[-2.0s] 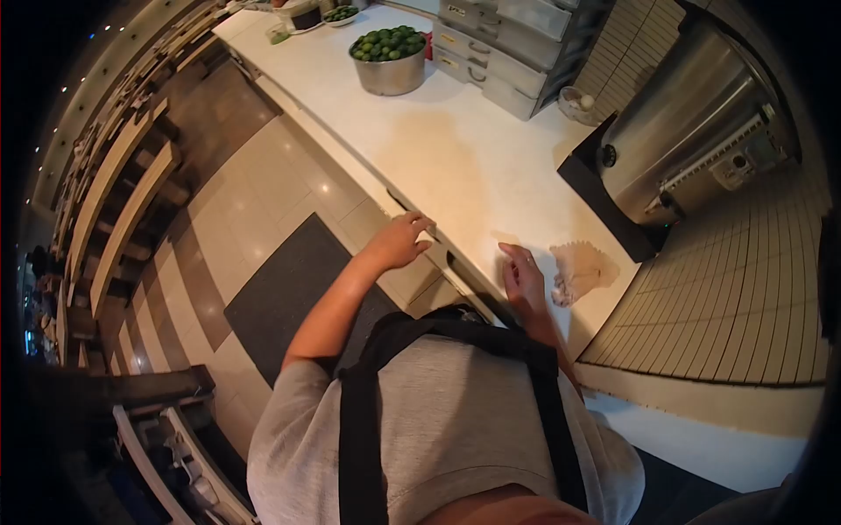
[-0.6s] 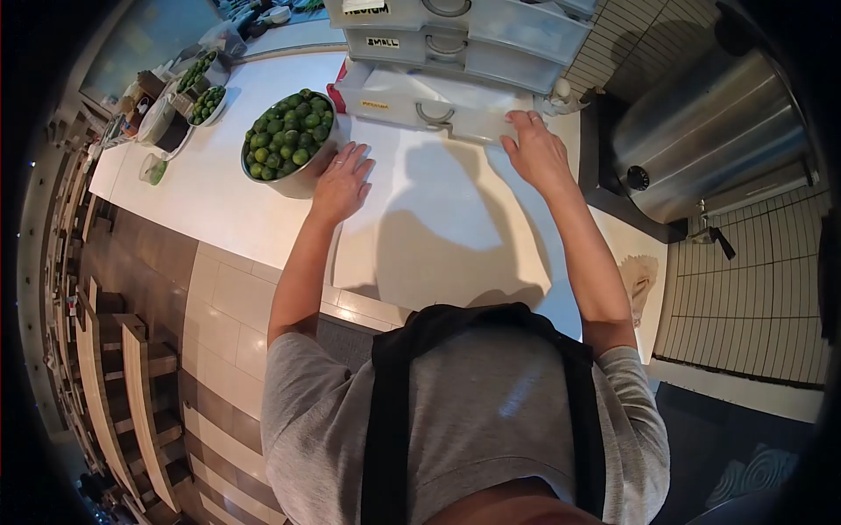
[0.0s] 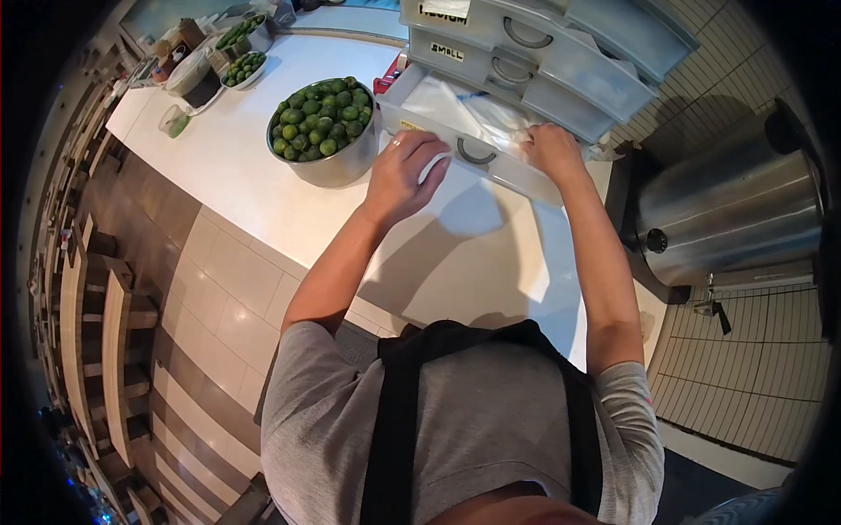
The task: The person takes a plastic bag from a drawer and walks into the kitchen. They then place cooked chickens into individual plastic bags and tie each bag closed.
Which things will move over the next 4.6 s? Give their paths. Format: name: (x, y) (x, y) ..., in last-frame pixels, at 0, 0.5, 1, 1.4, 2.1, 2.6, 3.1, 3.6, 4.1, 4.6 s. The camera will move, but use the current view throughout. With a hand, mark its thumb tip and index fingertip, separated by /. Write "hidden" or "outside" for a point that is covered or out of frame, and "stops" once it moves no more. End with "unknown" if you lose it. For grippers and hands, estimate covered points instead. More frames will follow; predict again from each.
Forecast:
bunch of clear plastic bags with blue print: (493, 125) (517, 152) (491, 137) (513, 149) (519, 159) (501, 155) (518, 157) (498, 148) (514, 141) (498, 141)
left hand: (444, 160)/(445, 151) (517, 134)/(534, 121) (480, 145)/(492, 131) (485, 151)/(516, 130) (482, 157)/(515, 139) (473, 159)/(498, 149) (484, 159)/(520, 128) (473, 155)/(496, 145) (480, 149)/(501, 129) (480, 153)/(495, 138)
right hand: (528, 145)/(530, 137) (530, 157)/(524, 138) (537, 146)/(540, 137) (534, 143)/(530, 136) (544, 133)/(534, 127) (545, 146)/(545, 143) (536, 149)/(543, 147) (540, 145)/(540, 138) (542, 132)/(535, 124) (543, 140)/(544, 137)

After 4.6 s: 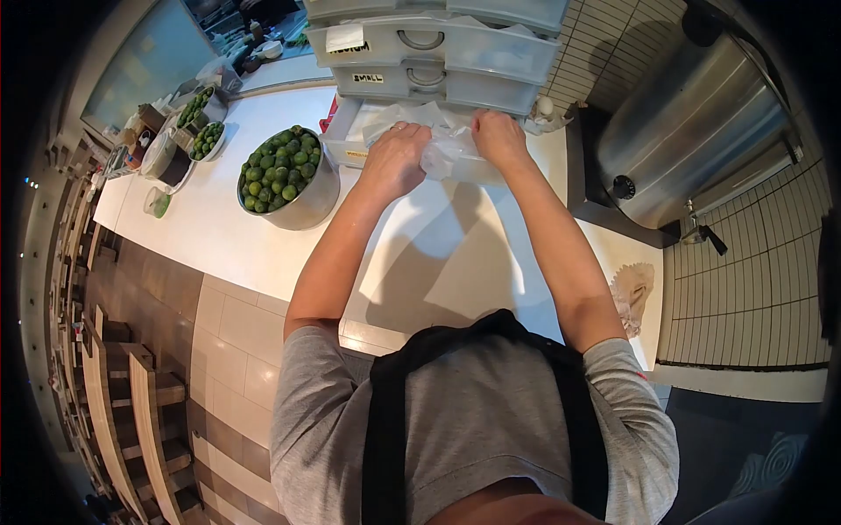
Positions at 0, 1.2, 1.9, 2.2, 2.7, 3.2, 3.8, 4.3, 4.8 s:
translucent plastic drawer with yellow label: (420, 142) (420, 142) (424, 144) (418, 143) (418, 136) (437, 119) (437, 119) (437, 119) hidden
bunch of clear plastic bags with blue print: (434, 142) (446, 142) (381, 128) (223, 157) (249, 213) (430, 290) (653, 468) (698, 453) (731, 414)
left hand: (416, 158)/(424, 140) (424, 157)/(439, 121) (332, 145)/(335, 123) (190, 230)/(194, 209) (217, 274)/(221, 251) (369, 281)/(374, 261) (654, 437)/(658, 425) (702, 438)/(703, 428) (738, 399)/(736, 392)
right hand: (478, 127)/(480, 125) (466, 122)/(466, 126) (442, 172)/(455, 135) (441, 172)/(443, 133) (407, 160)/(407, 134) (470, 244)/(438, 227) (676, 493)/(683, 468) (715, 470)/(715, 468) (727, 457)/(722, 458)

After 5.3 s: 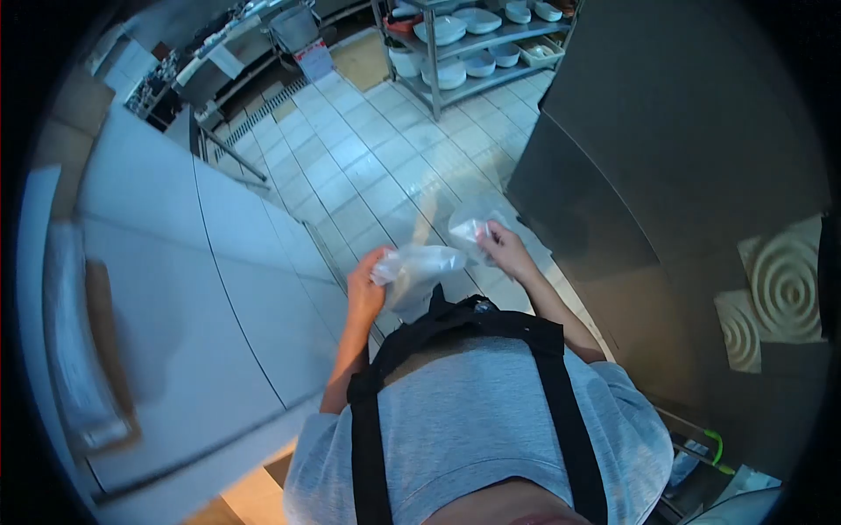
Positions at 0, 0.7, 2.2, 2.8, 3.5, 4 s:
bunch of clear plastic bags with blue print: (418, 273) (445, 73) (595, 2) (671, 40) (716, 67) (743, 110)
single clear plastic bag: (478, 228) (452, 41) (601, 2) (683, 48) (727, 82) (753, 123)
left hand: (384, 267)/(388, 253) (440, 66)/(440, 67) (600, 4)/(598, 7) (675, 41)/(673, 41) (722, 78)/(725, 78) (749, 115)/(748, 117)
right hand: (478, 238)/(479, 238) (463, 41)/(463, 48) (603, 10)/(606, 12) (694, 57)/(694, 58) (735, 91)/(734, 92) (761, 131)/(761, 132)

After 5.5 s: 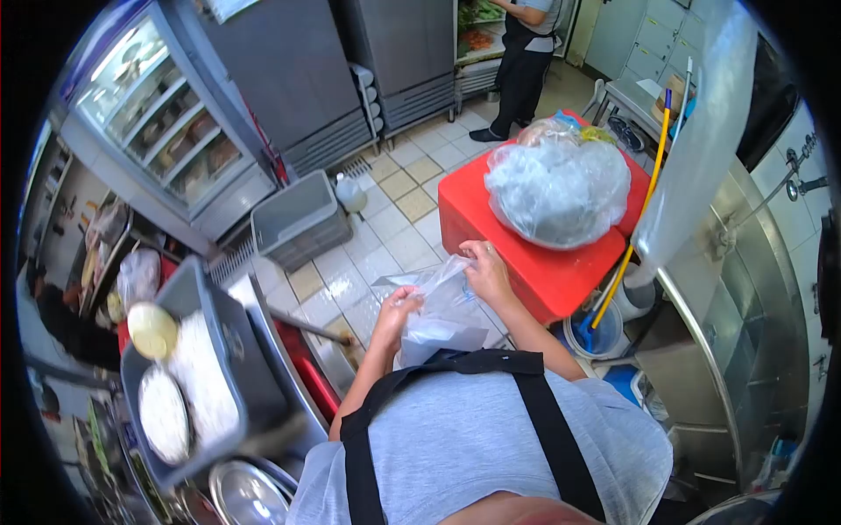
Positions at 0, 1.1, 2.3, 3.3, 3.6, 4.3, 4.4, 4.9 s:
bunch of clear plastic bags with blue print: (436, 312) (392, 97) (507, 58) (582, 86) (586, 88) (581, 108) (577, 115) (569, 118)
knotted clear bag of cooked chicken: (545, 130) (545, 130) (550, 129) (565, 127) (565, 127) (557, 133) (553, 134) (548, 139)
yellow bag of green vegetables: (595, 135) (595, 135) (595, 135) (608, 146) (622, 162) stops
left hand: (420, 298)/(422, 296) (378, 91)/(379, 90) (513, 66)/(515, 67) (585, 92)/(589, 95) (589, 94)/(593, 97) (566, 108)/(568, 112) (561, 115)/(563, 120) (554, 123)/(558, 126)
right hand: (465, 268)/(465, 244) (407, 104)/(401, 102) (550, 127)/(554, 134) (601, 139)/(607, 135) (616, 154)/(626, 151) (559, 124)/(562, 126) (553, 125)/(554, 128) (548, 122)/(547, 125)

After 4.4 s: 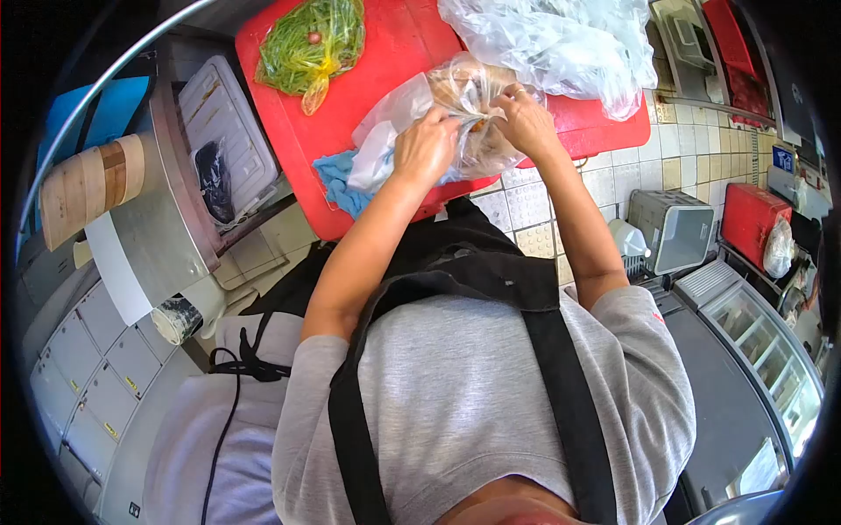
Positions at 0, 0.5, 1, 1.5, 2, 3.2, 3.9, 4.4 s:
bunch of clear plastic bags with blue print: (392, 135) (422, 132) (422, 124) (424, 123) (422, 123) (428, 105) (429, 108) (437, 115)
knotted clear bag of cooked chicken: (478, 115) (493, 113) stops
left hand: (456, 135)/(453, 124) (487, 123)/(482, 112) (484, 111)/(483, 106) (486, 111)/(484, 106) (481, 109)/(482, 104) (483, 104)/(483, 95) (481, 107)/(484, 99) (482, 92)/(479, 87)
right hand: (498, 116)/(499, 107) (498, 133)/(501, 128) (510, 105)/(506, 109) (504, 103)/(508, 98) (529, 88)/(519, 81) (492, 101)/(491, 100) (492, 99)/(486, 96) (488, 117)/(485, 112)

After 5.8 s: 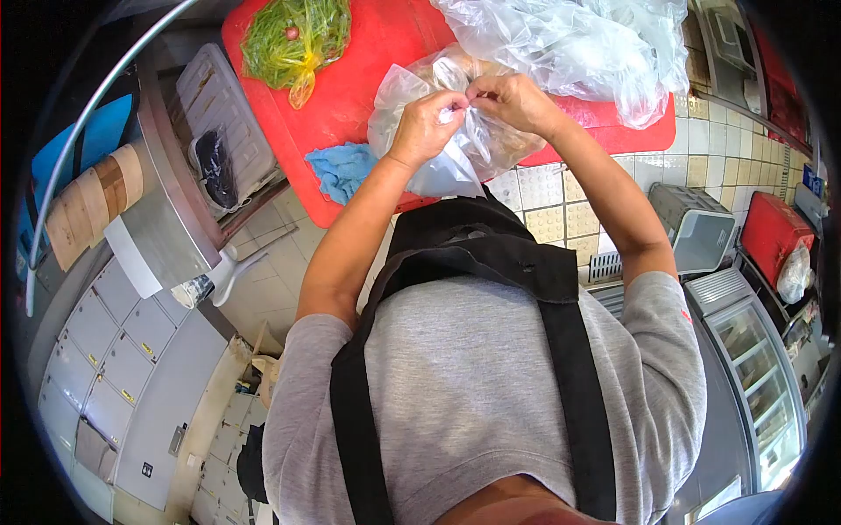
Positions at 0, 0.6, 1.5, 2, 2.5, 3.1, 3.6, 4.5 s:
bunch of clear plastic bags with blue print: (418, 134) (425, 146) (427, 147) (428, 148) (429, 147) (432, 144) (422, 143) (435, 148)

